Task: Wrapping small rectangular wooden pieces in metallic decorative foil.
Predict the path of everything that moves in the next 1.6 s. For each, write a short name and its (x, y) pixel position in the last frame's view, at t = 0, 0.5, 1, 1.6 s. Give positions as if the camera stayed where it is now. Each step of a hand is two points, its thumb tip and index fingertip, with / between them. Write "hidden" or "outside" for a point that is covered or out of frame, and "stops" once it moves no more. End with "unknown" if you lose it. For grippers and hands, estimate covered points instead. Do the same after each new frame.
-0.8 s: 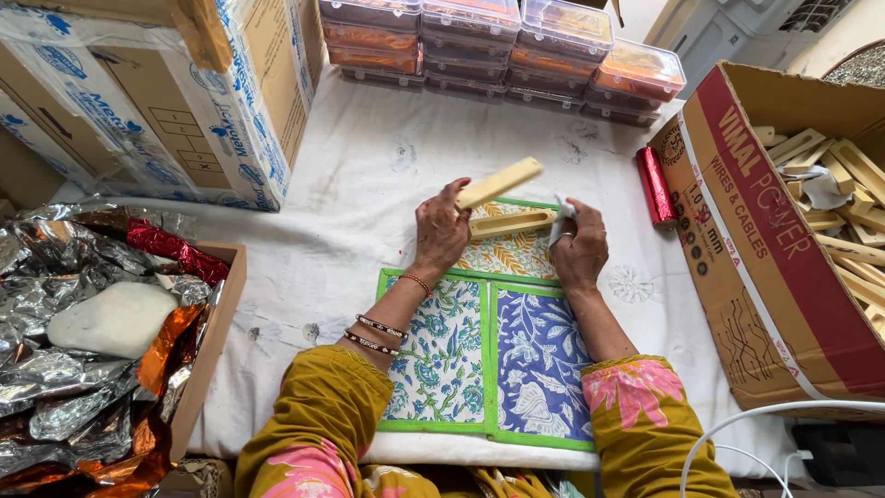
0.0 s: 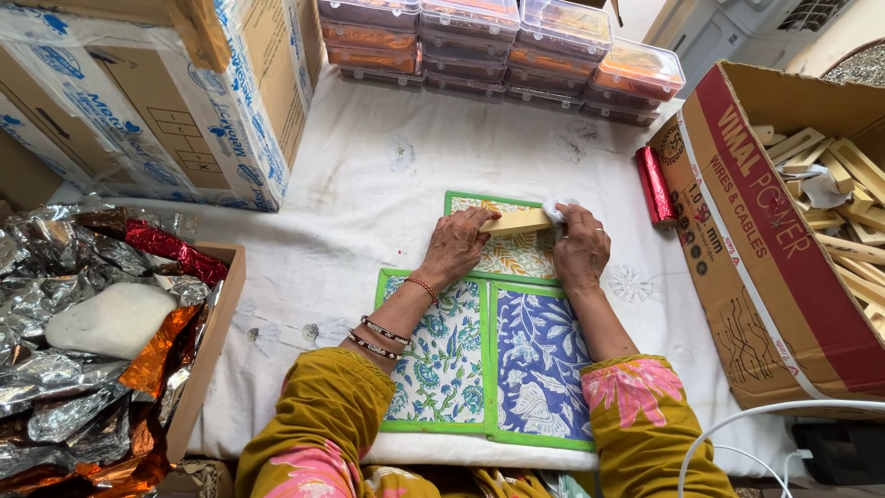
pale rectangular wooden piece: (514, 220) (500, 230) stops
small white cloth wad: (556, 213) (511, 219) (506, 219) (536, 215)
left hand: (485, 236)/(497, 212) (487, 242)/(496, 222) (489, 236)/(490, 224) (496, 256)/(486, 225)
right hand: (564, 223)/(556, 208) (519, 237)/(513, 215) (531, 226)/(527, 209) (548, 220)/(546, 203)

